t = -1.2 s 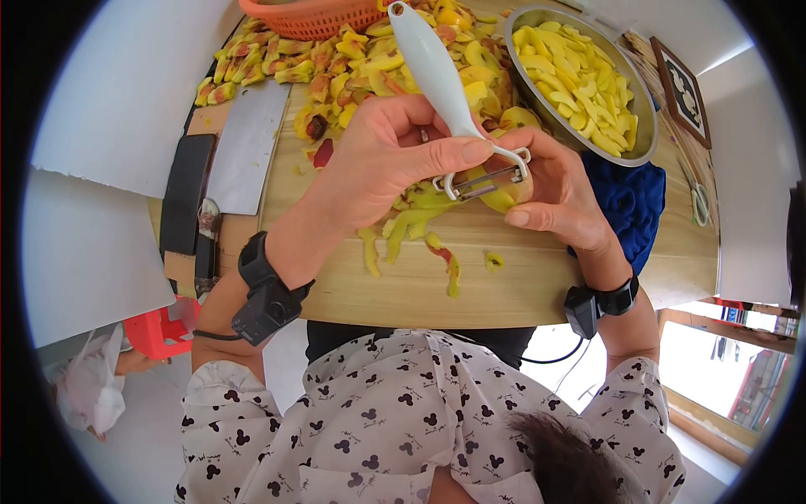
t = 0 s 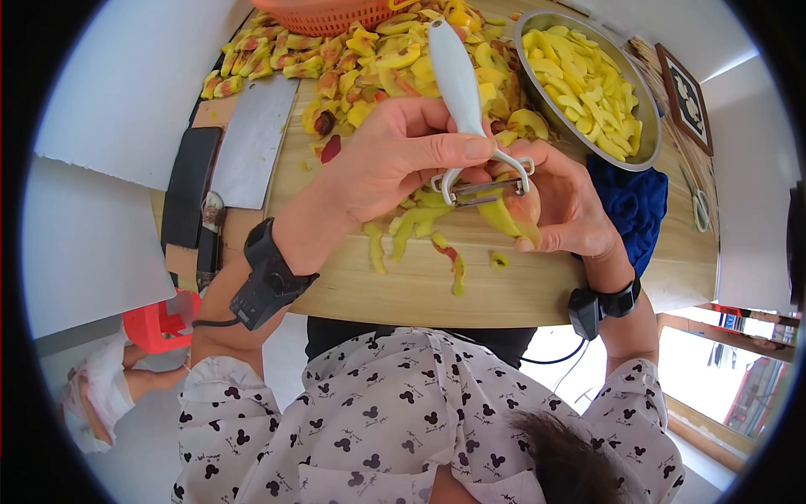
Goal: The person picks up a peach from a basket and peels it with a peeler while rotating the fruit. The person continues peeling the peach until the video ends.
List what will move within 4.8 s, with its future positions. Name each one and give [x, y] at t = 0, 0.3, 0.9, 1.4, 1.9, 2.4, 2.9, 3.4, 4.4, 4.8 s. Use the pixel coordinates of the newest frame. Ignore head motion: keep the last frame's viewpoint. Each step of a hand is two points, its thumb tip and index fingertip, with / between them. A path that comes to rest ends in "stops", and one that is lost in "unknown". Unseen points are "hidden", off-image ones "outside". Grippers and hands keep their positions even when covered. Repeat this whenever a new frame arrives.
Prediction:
white Y-shaped peeler: [467, 116] [466, 122] [445, 96] [439, 81] [479, 117] [491, 125] [494, 128] [488, 124] [477, 130] [474, 126]
partly peeled peach: [513, 207] [512, 208] [507, 182] [509, 163] [511, 174] [520, 190] [521, 192] [534, 195] stops
left hand: [477, 145]/[492, 137] [474, 139]/[489, 138] [448, 101]/[470, 103] [458, 107]/[466, 94] [505, 177]/[510, 135] [516, 178]/[514, 145] [513, 170]/[512, 144] [497, 149]/[502, 132] [475, 131]/[489, 128] [474, 123]/[486, 124]
right hand: [524, 253]/[503, 164] [525, 257]/[501, 168] [520, 234]/[502, 146] [510, 198]/[502, 134] [505, 209]/[503, 151] [517, 226]/[511, 180] [521, 228]/[515, 183] [535, 241]/[519, 173] [533, 243]/[522, 164] [534, 241]/[522, 162]

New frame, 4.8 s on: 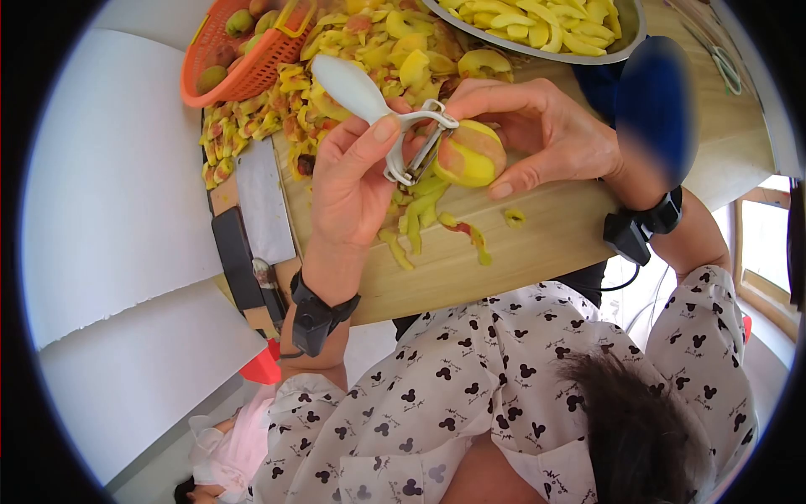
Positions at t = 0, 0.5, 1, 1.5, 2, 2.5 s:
white Y-shaped peeler: [384, 118] [348, 107] [377, 117] [379, 119] [372, 115] [357, 109]
partly peeled peach: [472, 155] [467, 133] [466, 134] [469, 138] [471, 155] [476, 131]
left hand: [378, 119]/[398, 106] [357, 116]/[372, 92] [425, 145]/[414, 108] [415, 141]/[409, 107] [379, 120]/[395, 103] [380, 120]/[382, 92]
right hand: [499, 196]/[442, 127] [497, 177]/[441, 108] [480, 174]/[448, 116] [484, 182]/[449, 120] [496, 198]/[448, 125] [492, 172]/[459, 112]

